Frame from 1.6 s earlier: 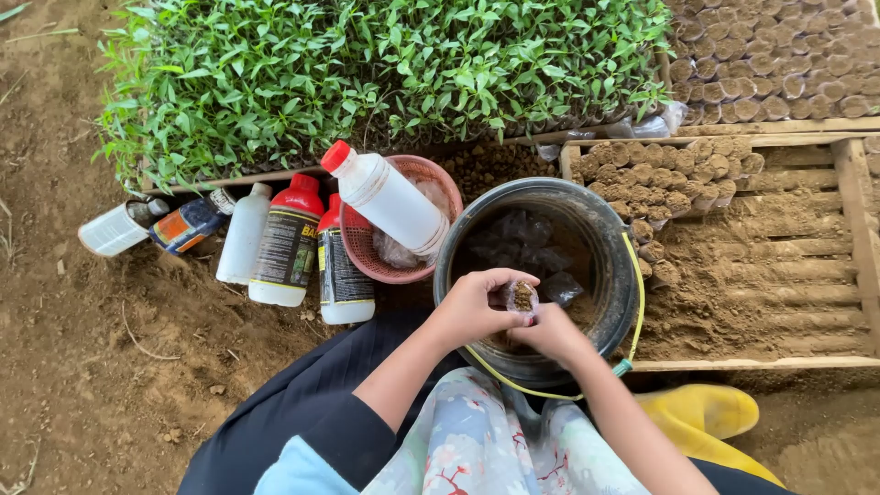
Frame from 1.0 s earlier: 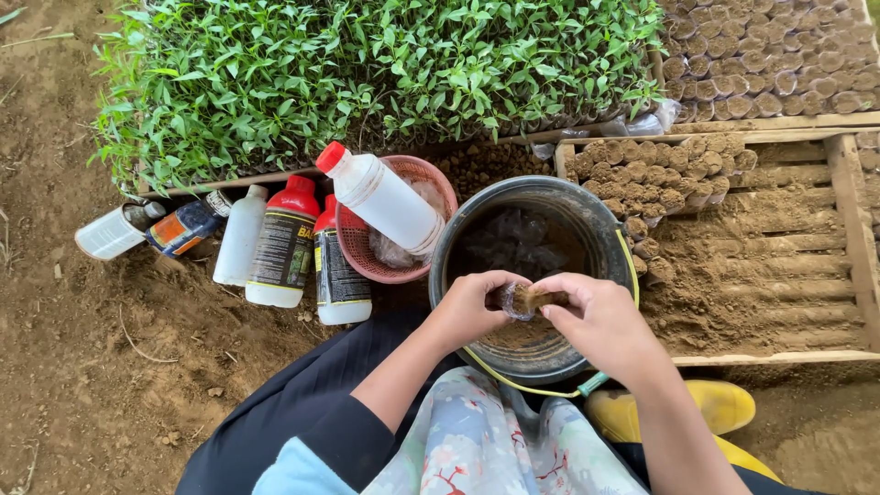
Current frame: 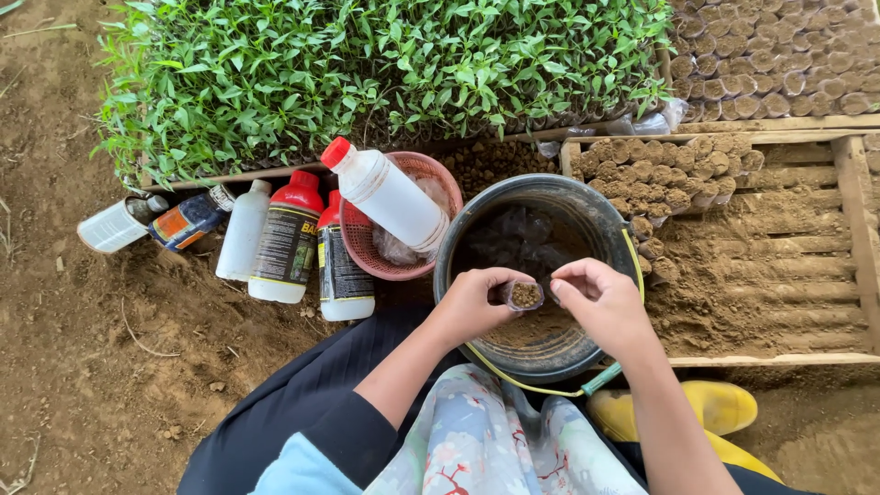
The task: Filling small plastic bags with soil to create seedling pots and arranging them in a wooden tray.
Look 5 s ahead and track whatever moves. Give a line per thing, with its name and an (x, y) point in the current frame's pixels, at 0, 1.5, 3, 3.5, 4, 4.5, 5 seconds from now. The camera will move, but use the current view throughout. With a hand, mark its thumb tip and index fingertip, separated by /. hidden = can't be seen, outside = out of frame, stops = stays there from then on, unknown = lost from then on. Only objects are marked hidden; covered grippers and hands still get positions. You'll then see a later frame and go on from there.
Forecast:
left hand: (518, 311)/(529, 281) (523, 316)/(520, 304) (522, 313)/(527, 283) (517, 316)/(524, 289) (525, 314)/(531, 286) stops
right hand: (560, 290)/(557, 279) (551, 308)/(518, 293) (556, 298)/(546, 286) (538, 303)/(513, 287) (575, 318)/(524, 304) (575, 324)/(525, 301) (570, 319)/(526, 301)

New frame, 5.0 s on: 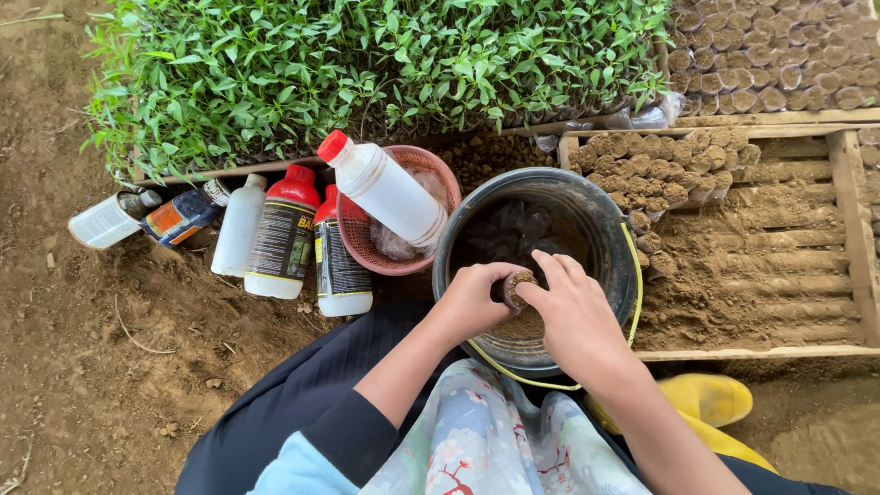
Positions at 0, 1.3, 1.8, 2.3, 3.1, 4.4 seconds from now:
right hand: (567, 314)/(523, 296) (546, 312)/(542, 297) (536, 292)/(513, 277) (544, 308)/(531, 290) (561, 293)/(546, 278) (532, 327)/(527, 307)

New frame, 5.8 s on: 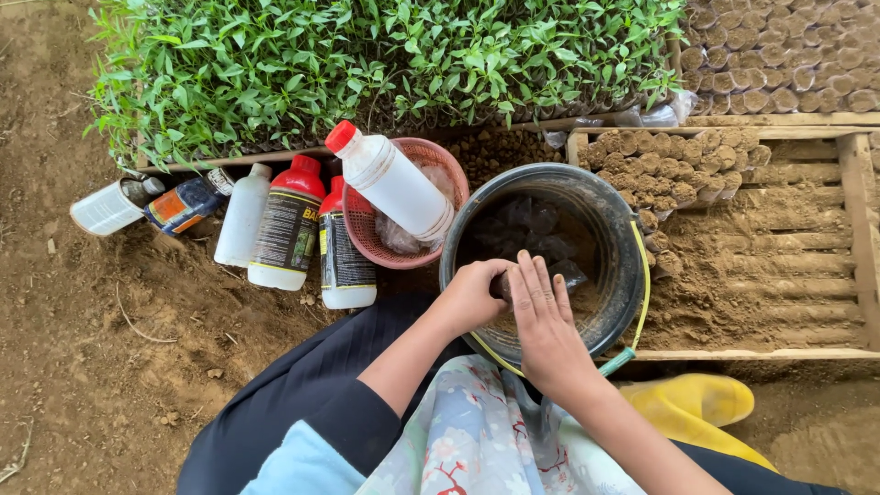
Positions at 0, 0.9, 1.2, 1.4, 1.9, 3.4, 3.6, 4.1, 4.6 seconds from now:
small soil-filled plastic bag: (503, 286) (532, 289) (543, 304) (544, 307) (643, 277) (663, 278) stops
small clear plastic bag: (569, 274) (569, 274) (569, 274) (569, 274) (569, 274) (569, 274) (569, 274) (546, 280) (531, 282)
left hand: (510, 301)/(517, 286) (518, 317)/(542, 283) (533, 325)/(541, 260) (530, 324)/(538, 258) (534, 315)/(541, 258) (531, 301)/(540, 268) (523, 302)/(533, 271) (517, 311)/(524, 280) (530, 304)/(513, 256)
right hand: (550, 331)/(513, 266) (552, 328)/(564, 257) (551, 336)/(552, 274) (552, 327)/(547, 285) (623, 296)/(637, 260) (615, 302)/(626, 286) (646, 285)/(656, 270) (559, 286)/(555, 280) (540, 290)/(539, 288)

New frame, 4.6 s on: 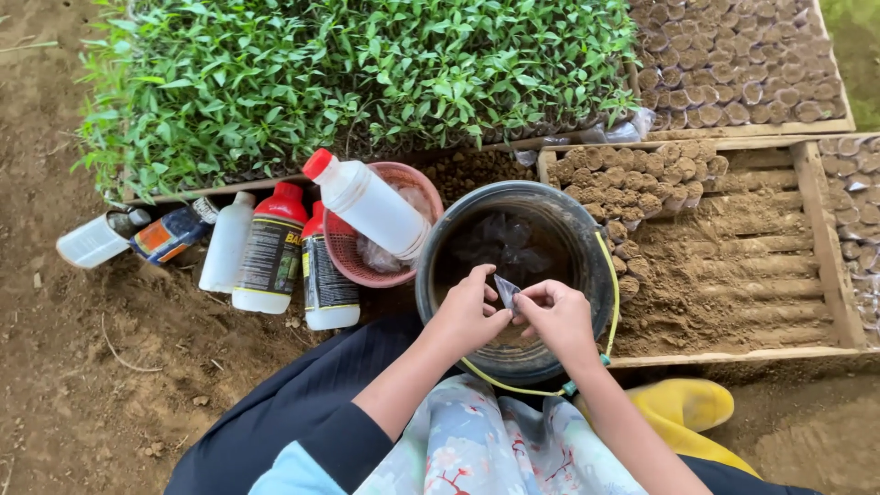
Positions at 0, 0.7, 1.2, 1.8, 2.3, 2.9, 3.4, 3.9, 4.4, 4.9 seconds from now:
small clear plastic bag: (507, 294) (503, 298) (500, 297) (492, 302) (489, 302) (494, 303) (498, 302) stops
left hand: (507, 315)/(490, 270) (486, 303)/(489, 301) (485, 297)/(493, 295) (478, 296)/(489, 291) (481, 301)/(488, 289) (483, 297)/(494, 288) (489, 305)/(499, 289) stops
right hand: (517, 301)/(516, 299) (516, 309)/(520, 292) (504, 346)/(499, 341) (515, 315)/(504, 293) (543, 301)/(528, 279) (503, 334)/(498, 323) (511, 321)/(504, 292) (538, 309)/(522, 282) (478, 334)/(488, 327) (523, 317)/(519, 290)

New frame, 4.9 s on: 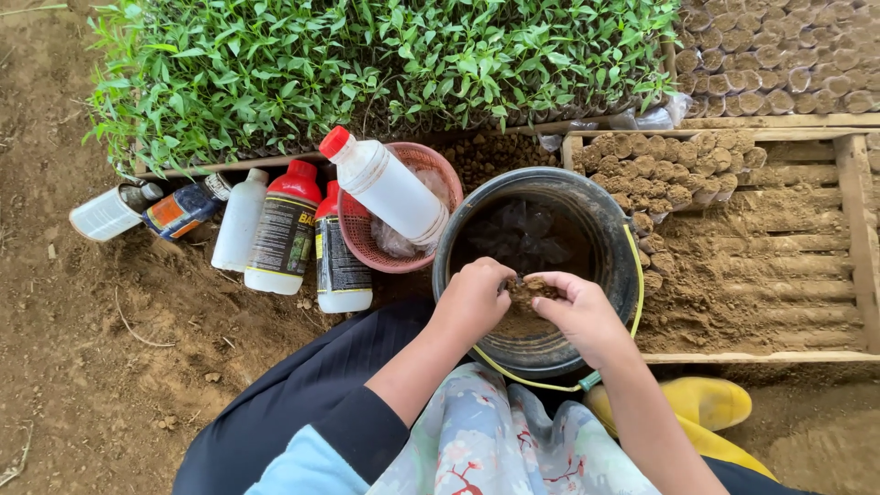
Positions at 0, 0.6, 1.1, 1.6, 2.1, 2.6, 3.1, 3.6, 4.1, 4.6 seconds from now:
left hand: (502, 291)/(510, 274) (503, 293)/(512, 274) (510, 291)/(522, 271) (507, 298)/(526, 247) (518, 298)/(530, 270) (521, 304)/(528, 277) (528, 308)/(530, 274) (526, 314)/(528, 286) (528, 321)/(532, 288) (523, 315)/(534, 283)
right hand: (534, 307)/(530, 279) (540, 299)/(528, 272) (525, 291)/(526, 275) (536, 295)/(538, 283) (562, 267)/(559, 254) (500, 320)/(513, 303) (556, 303)/(551, 282) (551, 308)/(522, 285) (585, 325)/(529, 307) (608, 301)/(570, 291)

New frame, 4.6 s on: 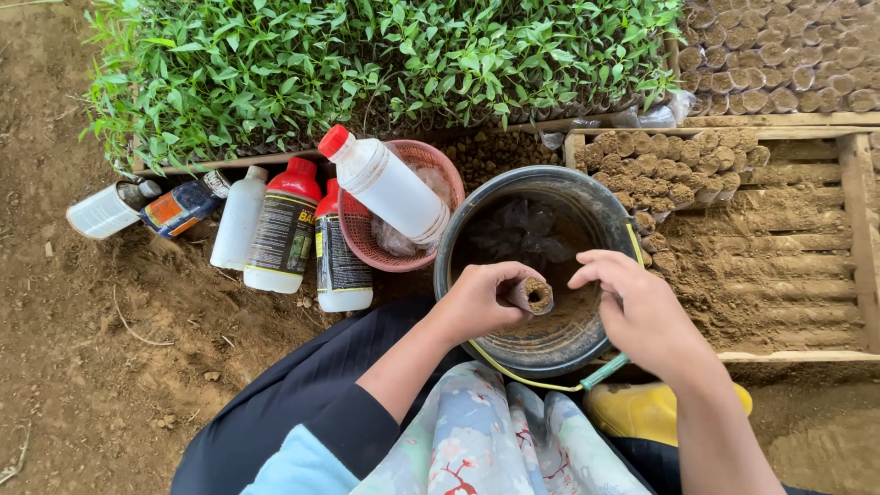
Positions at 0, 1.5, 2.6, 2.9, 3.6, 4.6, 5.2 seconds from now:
small clear plastic bag: (532, 294) (526, 288) (525, 286) (522, 286) (527, 286) (506, 293) (528, 293)
left hand: (528, 314)/(539, 282) (519, 308)/(526, 275) (537, 312)/(536, 274) (532, 310)/(535, 273) (516, 310)/(529, 278) (508, 312)/(516, 298) (517, 314)/(534, 281)
right hand: (614, 301)/(575, 290) (553, 305)/(531, 275) (514, 322)/(523, 314) (569, 301)/(561, 273) (560, 323)/(538, 269) (537, 330)/(516, 270) (556, 344)/(548, 274)

